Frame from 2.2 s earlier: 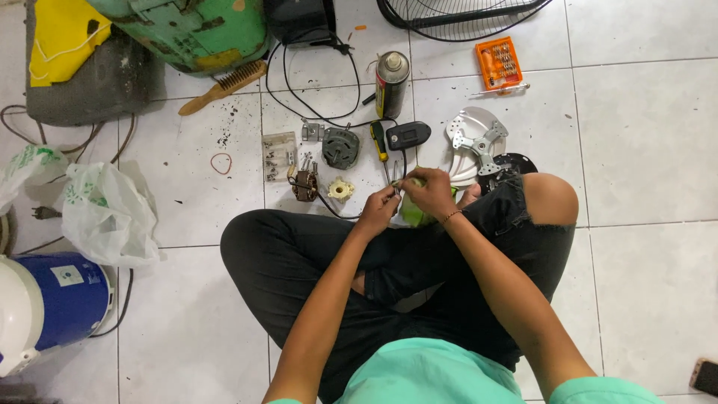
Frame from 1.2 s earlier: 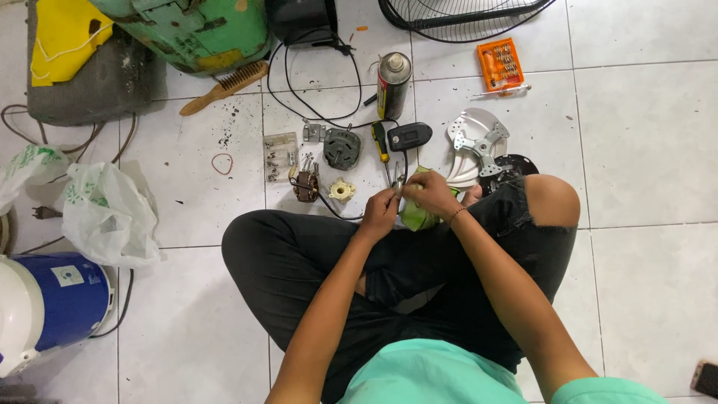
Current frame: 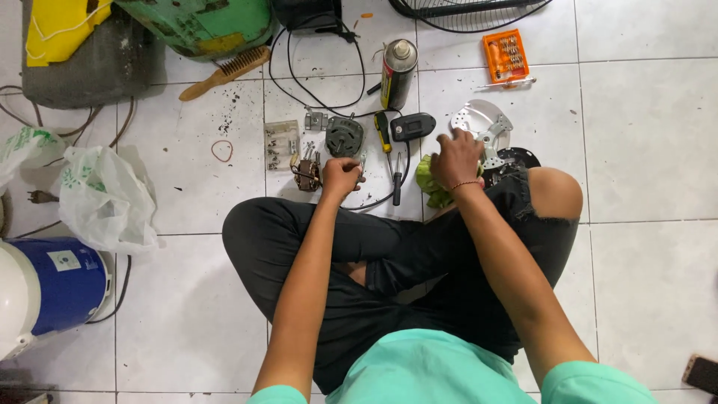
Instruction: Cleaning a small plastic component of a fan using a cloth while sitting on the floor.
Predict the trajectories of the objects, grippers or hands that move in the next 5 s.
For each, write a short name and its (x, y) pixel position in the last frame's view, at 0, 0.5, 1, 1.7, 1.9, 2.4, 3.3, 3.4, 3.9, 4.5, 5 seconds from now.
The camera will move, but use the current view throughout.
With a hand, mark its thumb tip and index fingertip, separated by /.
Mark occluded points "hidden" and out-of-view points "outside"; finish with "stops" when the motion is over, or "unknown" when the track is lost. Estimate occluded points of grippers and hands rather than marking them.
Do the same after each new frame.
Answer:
green cloth: (431, 182) (452, 171) stops
small bent metal link arm: (353, 166) (337, 141) (342, 155) (364, 164) (369, 167) (367, 183) (372, 166) (368, 167) (356, 166) stops
left hand: (360, 170)/(360, 165) (334, 156)/(338, 148) (340, 166)/(339, 158) (361, 172)/(360, 166) (362, 175)/(364, 170) (366, 185)/(369, 177) (326, 147)/(332, 146) (325, 146)/(328, 144) (339, 176)/(339, 180) (339, 187)/(335, 186) (328, 169)/(331, 169)
right hand: (435, 156)/(439, 141) (374, 198)/(372, 195) (377, 186)/(373, 184) (377, 165)/(377, 160) (379, 162)/(379, 157) (377, 166)/(378, 159) (392, 163)/(394, 157) (389, 168)/(390, 165) (366, 169)/(369, 165) (364, 169)/(366, 166) (385, 171)/(383, 165)

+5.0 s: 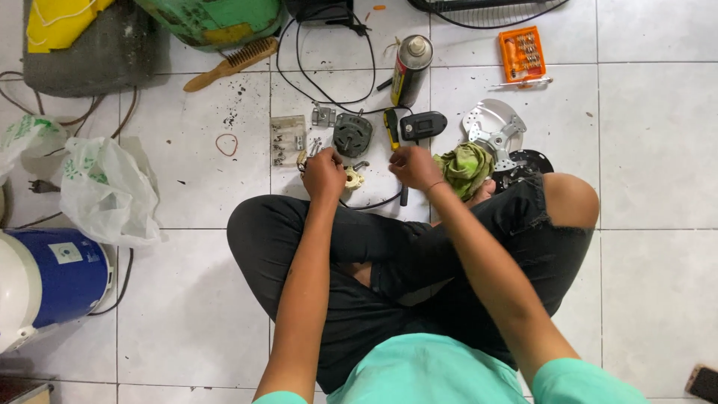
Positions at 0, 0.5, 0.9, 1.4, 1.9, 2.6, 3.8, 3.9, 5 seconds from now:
green cloth: (464, 169) (444, 175) (445, 179) (445, 179) (445, 179) (434, 186) (414, 175) (415, 176) (406, 169)
three-armed silver metal fan blade bracket: (496, 137) (496, 137) (496, 137) (493, 133) (455, 137) (358, 184) (388, 183) (391, 185) (409, 204)
small black plastic piece: (337, 158) (346, 164) (349, 168) (345, 163) (336, 169) stops
left hand: (335, 165)/(338, 165) (346, 170)/(351, 170) (349, 176)/(353, 175) (349, 168)/(349, 162) (384, 162)/(384, 161) (371, 175)/(371, 171) (402, 198)/(401, 202) (401, 196)/(401, 201) (403, 208)/(405, 207)
right hand: (392, 168)/(390, 163) (441, 170)/(443, 170) (450, 144)/(445, 135) (507, 144)/(514, 143) (437, 153)/(450, 154) (438, 178)/(443, 174) (404, 163)/(417, 173) (408, 159)/(417, 173) (397, 177)/(397, 168)

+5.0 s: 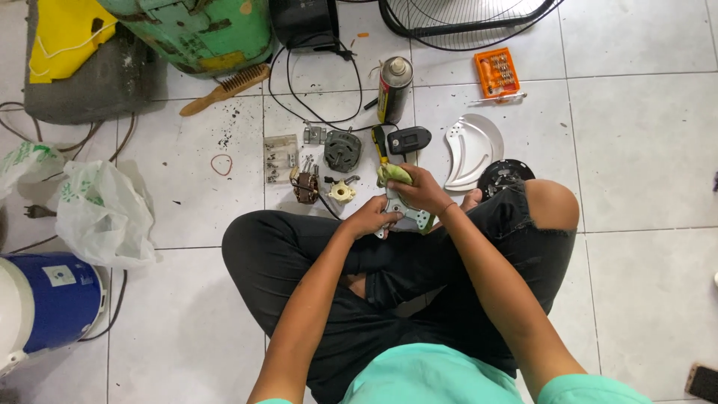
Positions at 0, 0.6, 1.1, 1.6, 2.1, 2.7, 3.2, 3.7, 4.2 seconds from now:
left hand: (396, 216)/(398, 215) (398, 219)/(400, 197) (398, 222)/(397, 222) (397, 221)/(395, 220) (398, 220)/(391, 222) (398, 223)/(383, 222) (406, 216)/(384, 219) (397, 219)/(383, 217) (391, 215)/(388, 203)

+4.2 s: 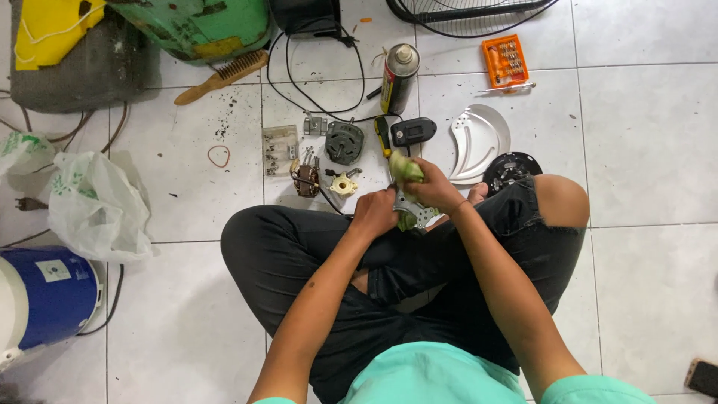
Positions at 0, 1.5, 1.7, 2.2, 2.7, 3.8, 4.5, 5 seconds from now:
green cloth: (405, 173) (433, 162) (408, 159) (402, 171) (414, 162) (408, 184) (412, 189) (411, 189)
three-armed silver metal fan blade bracket: (408, 206) (368, 170) (374, 175) (377, 179) (381, 179) (392, 196) (396, 202) (396, 203)
left hand: (393, 209)/(390, 197) (371, 163)/(386, 176) (377, 165)/(379, 183) (383, 169)/(370, 189) (390, 175)/(380, 191) (400, 202)/(395, 207) (403, 205)/(398, 207) (404, 208)/(392, 210)
right hand: (403, 188)/(400, 171) (443, 144)/(450, 135) (403, 164)/(413, 142) (400, 174)/(402, 164) (413, 160)/(416, 152) (393, 183)/(403, 156) (394, 170)/(400, 165) (389, 182)/(398, 171)

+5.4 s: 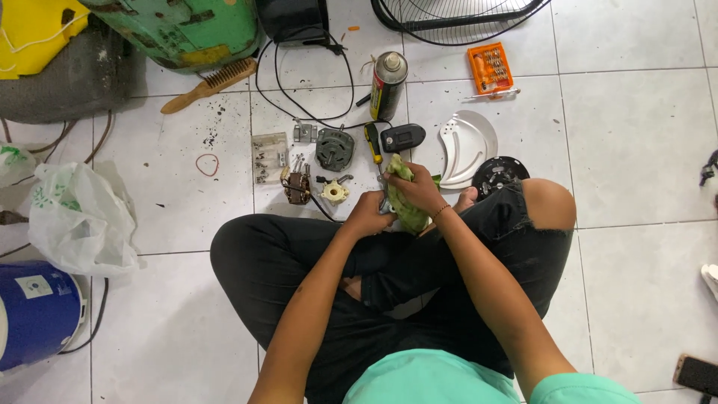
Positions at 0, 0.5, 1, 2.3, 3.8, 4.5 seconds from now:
green cloth: (405, 195) (412, 181) (396, 185) (396, 176) (428, 164) (404, 192)
three-armed silver metal fan blade bracket: (386, 203) (381, 187) (371, 183) (365, 180) (403, 212) (384, 185)
left hand: (393, 214)/(386, 217) (391, 204)/(382, 207) (380, 197)/(378, 209) (382, 189)/(375, 189) (398, 218)/(393, 222) (393, 192)/(381, 205)
right hand: (388, 175)/(387, 175) (416, 148)/(413, 156) (387, 167)/(396, 165) (420, 147)/(402, 147) (444, 155)/(434, 159) (405, 169)/(402, 179)

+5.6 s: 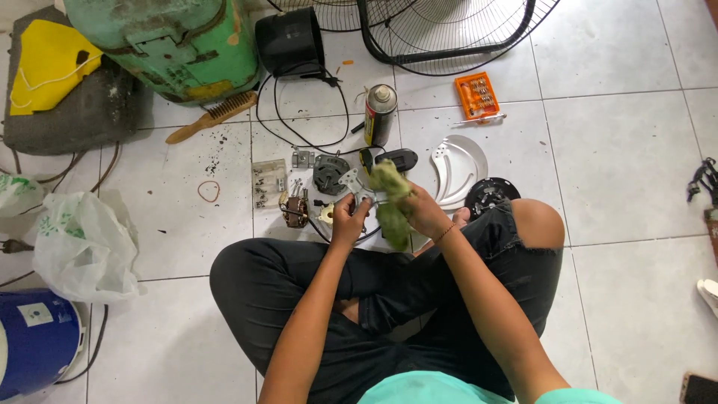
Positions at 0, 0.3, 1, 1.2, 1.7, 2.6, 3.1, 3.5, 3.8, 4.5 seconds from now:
green cloth: (392, 202) (393, 200) (414, 189) (419, 188) (387, 186) (387, 188) (386, 187) (386, 191) (395, 196) (396, 195)
left hand: (370, 201)/(367, 211) (362, 192)/(363, 201) (375, 198)/(370, 196) (371, 196)/(367, 196) (367, 195)/(363, 195) (370, 193)/(372, 209) (366, 195)/(368, 206) (375, 199)/(373, 217) (374, 201)/(372, 211) (369, 196)/(370, 208)
right hand: (400, 201)/(393, 182) (411, 165)/(396, 166) (430, 168)/(421, 182) (452, 159)/(436, 164) (385, 189)/(388, 171) (379, 192)/(381, 163) (380, 187)/(383, 168) (375, 196)/(386, 178) (384, 201)/(387, 181) (388, 181)/(389, 181)

